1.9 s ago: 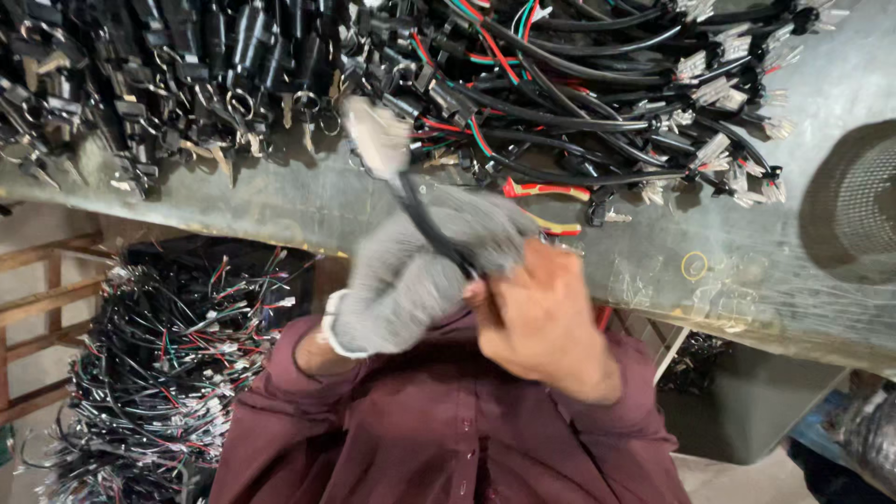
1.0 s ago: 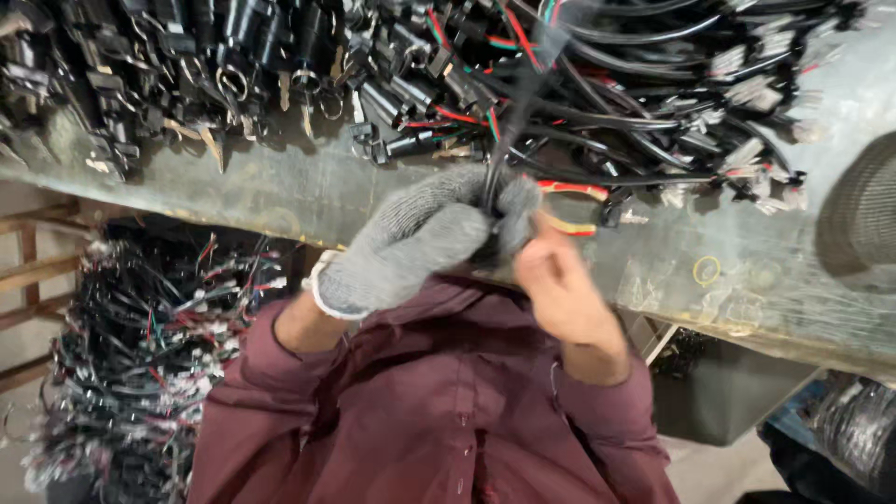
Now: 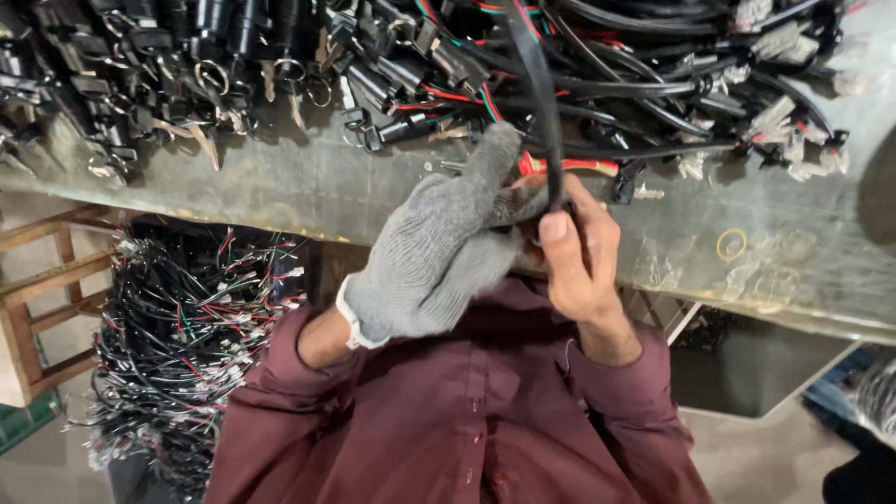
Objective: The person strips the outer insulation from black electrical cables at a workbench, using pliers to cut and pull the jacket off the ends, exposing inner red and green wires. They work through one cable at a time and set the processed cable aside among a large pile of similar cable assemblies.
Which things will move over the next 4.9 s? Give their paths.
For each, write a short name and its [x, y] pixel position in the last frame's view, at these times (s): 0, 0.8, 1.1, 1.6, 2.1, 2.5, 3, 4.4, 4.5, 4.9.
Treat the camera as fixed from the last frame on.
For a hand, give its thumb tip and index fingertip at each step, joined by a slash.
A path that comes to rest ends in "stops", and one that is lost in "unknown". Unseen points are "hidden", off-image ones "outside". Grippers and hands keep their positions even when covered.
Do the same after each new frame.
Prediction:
red and yellow needle-nose pliers: [539, 167] [539, 167] [539, 167] [533, 180] [546, 217] [537, 225] [544, 250] [529, 224] [543, 252] [539, 244]
ignition switch with black cable: [554, 161] [455, 321] [501, 172] [474, 128] [587, 202] [578, 201] [580, 187] [605, 254] [604, 245] [575, 180]
left hand: [505, 263]/[501, 166] [495, 345]/[529, 314] [522, 262]/[538, 235] [457, 191]/[461, 164] [486, 244]/[500, 206] [489, 281]/[497, 223] [509, 274]/[501, 200] [514, 325]/[539, 235] [519, 315]/[536, 231] [507, 259]/[501, 177]
right hand: [552, 224]/[530, 195] [528, 341]/[485, 287] [521, 260]/[524, 204] [509, 207]/[545, 153] [540, 212]/[542, 194] [497, 209]/[541, 203] [527, 241]/[542, 217] [477, 221]/[526, 222] [481, 225]/[534, 221] [528, 234]/[544, 217]

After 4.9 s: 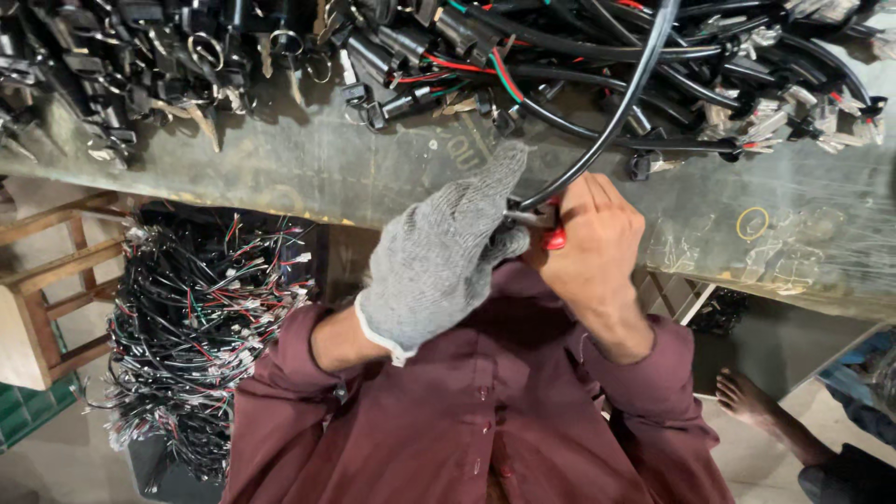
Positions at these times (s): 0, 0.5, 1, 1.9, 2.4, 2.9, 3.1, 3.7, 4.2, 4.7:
red and yellow needle-nose pliers: [549, 227] [516, 182] [535, 188] stops
ignition switch with black cable: hidden hidden [539, 168] [269, 211] [326, 390] [421, 343] [452, 293] [573, 294] [658, 326] [435, 155]
left hand: [516, 241]/[510, 157] [270, 30]/outside [551, 193]/[548, 160] [359, 352]/[369, 320] [446, 382]/[475, 351] [519, 257]/[531, 225] [439, 236]/[447, 207] [585, 341]/[598, 244] [553, 331]/[568, 292] [508, 217]/[508, 186]
right hand: [537, 216]/[554, 198] [510, 121]/[545, 89] [617, 153]/[622, 167] [492, 299]/[476, 274] [526, 190]/[544, 125] [489, 380]/[473, 355] [481, 317]/[489, 295] [611, 341]/[571, 266] [892, 360]/outside [532, 217]/[525, 182]

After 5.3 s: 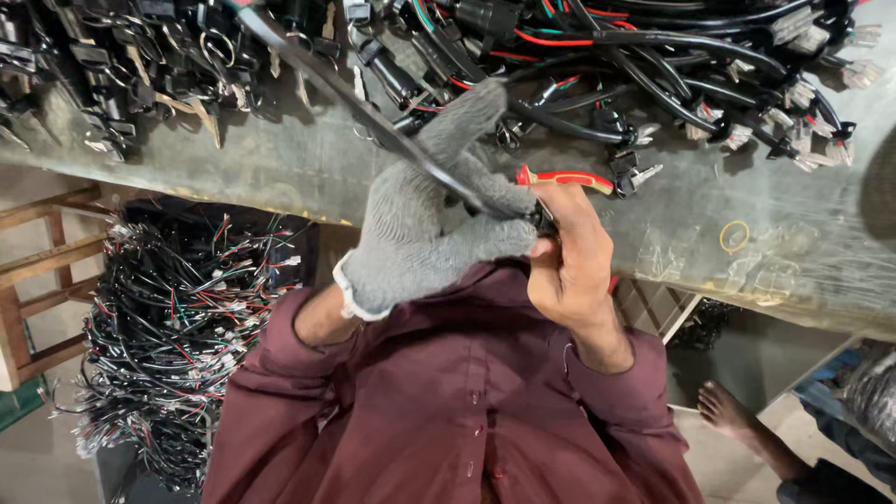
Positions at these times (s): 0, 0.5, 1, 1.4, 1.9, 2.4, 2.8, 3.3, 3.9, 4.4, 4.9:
red and yellow needle-nose pliers: [532, 179] [532, 179] [532, 179] [532, 179] [563, 172] [549, 218] [542, 218] [548, 236] [537, 235] [542, 239] [532, 178]
ignition switch with black cable: [427, 165] [488, 154] [424, 264] [521, 141] [560, 150] [589, 179] [562, 173] [588, 174] [570, 212] [548, 231] hidden
left hand: [518, 241]/[487, 119] [529, 246]/[526, 187] [499, 303]/[524, 263] [524, 231]/[537, 182] [497, 228]/[518, 189] [480, 259]/[499, 199] [512, 279]/[506, 166] [482, 265]/[492, 199] [513, 295]/[529, 199] [513, 278]/[526, 184] [249, 65]/outside
right hand: [538, 225]/[535, 189] [539, 234]/[519, 220] [523, 295]/[480, 227] [539, 222]/[551, 176] [544, 189]/[573, 161] [508, 202]/[543, 192] [514, 219]/[530, 195] [526, 236]/[556, 214] [498, 219]/[527, 211] [511, 237]/[525, 212] [501, 133]/[538, 91]

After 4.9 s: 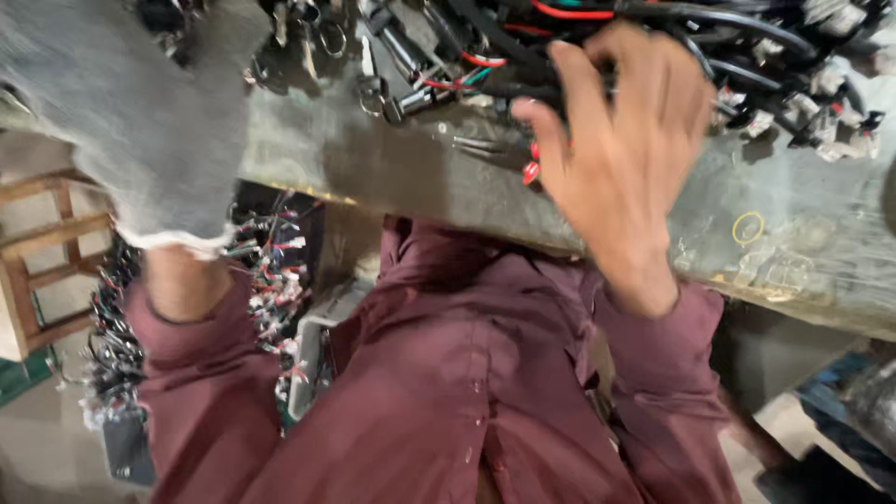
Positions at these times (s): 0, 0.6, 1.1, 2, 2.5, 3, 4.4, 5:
ignition switch with black cable: hidden [582, 191] [406, 353] [648, 355] [475, 152] [421, 190] [402, 266] [512, 108]
left hand: [256, 35]/outside [476, 292]/[528, 224] [468, 245]/[479, 225] [573, 372]/[570, 351] [492, 196]/[508, 155] [512, 233]/[488, 126] [495, 305]/[512, 274] [507, 191]/[520, 128]
right hand: [512, 115]/[553, 71] [655, 146]/[649, 134] [432, 356]/[429, 320] [822, 352]/[869, 362] [520, 203]/[507, 173] [532, 222]/[542, 179] [515, 295]/[481, 227] [503, 256]/[560, 171]

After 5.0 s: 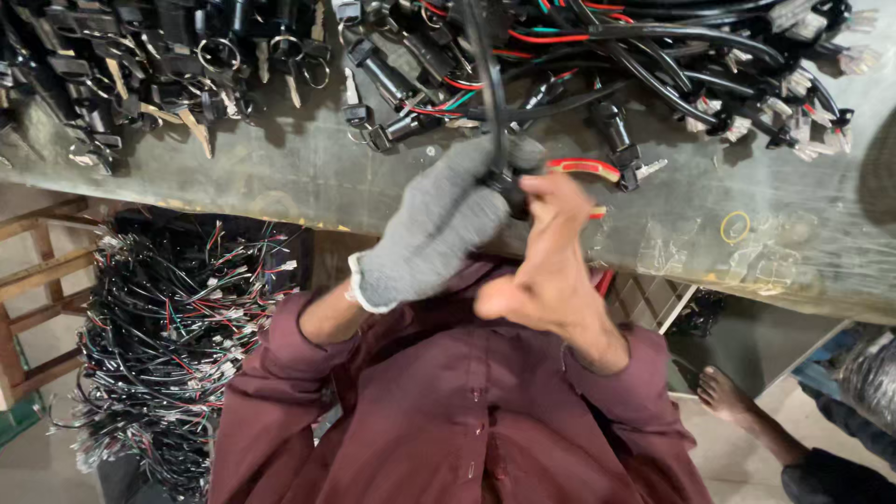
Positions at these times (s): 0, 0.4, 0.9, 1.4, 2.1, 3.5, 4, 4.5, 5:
red and yellow needle-nose pliers: [560, 171] [564, 185] [553, 208] [540, 220] [538, 238] [542, 175] stops
ignition switch with black cable: [497, 126] [560, 138] [594, 175] [554, 161] [578, 168] hidden hidden hidden hidden
ignition switch with black cable: hidden hidden hidden hidden hidden [566, 8] [543, 206] [484, 311] [459, 225]
left hand: [498, 207]/[506, 145] [499, 208]/[512, 176] [478, 241]/[488, 189] [511, 261]/[501, 163] [490, 248]/[503, 187] [409, 144]/[361, 51] [490, 276]/[520, 244] [482, 270]/[499, 252] [478, 268]/[499, 216]
right hand: [498, 270]/[547, 182] [544, 204]/[577, 173] [516, 198]/[547, 183] [524, 218]/[532, 192] [510, 247]/[535, 215] [589, 19]/[588, 5] [582, 231]/[555, 184] [489, 356]/[490, 334] [536, 296]/[549, 234]

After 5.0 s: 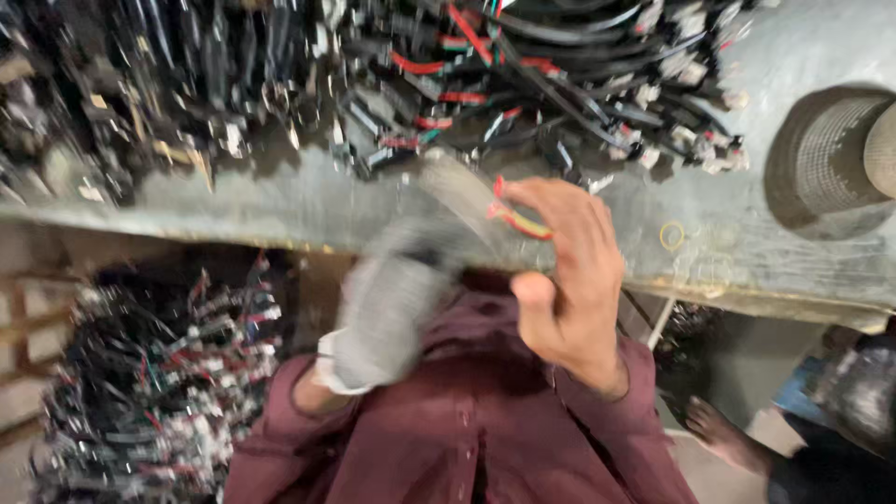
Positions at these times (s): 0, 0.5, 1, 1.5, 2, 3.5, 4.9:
red and yellow needle-nose pliers: [501, 200] [501, 200] [501, 200] [501, 200] [501, 200] [528, 199] [503, 230]
ignition switch with black cable: [434, 245] [605, 334] [425, 184] [385, 235] [494, 170] [507, 152] [529, 181]
left hand: [453, 282]/[469, 237] [535, 360]/[536, 324] [483, 225]/[481, 196] [502, 261]/[490, 216] [498, 243]/[489, 194] [477, 223]/[487, 195] [489, 267]/[475, 188]
right hand: [500, 287]/[508, 237] [852, 391]/[761, 402] [511, 253]/[511, 216] [519, 254]/[506, 213] [509, 234]/[504, 220] [504, 237]/[527, 182] [496, 240]/[496, 215]

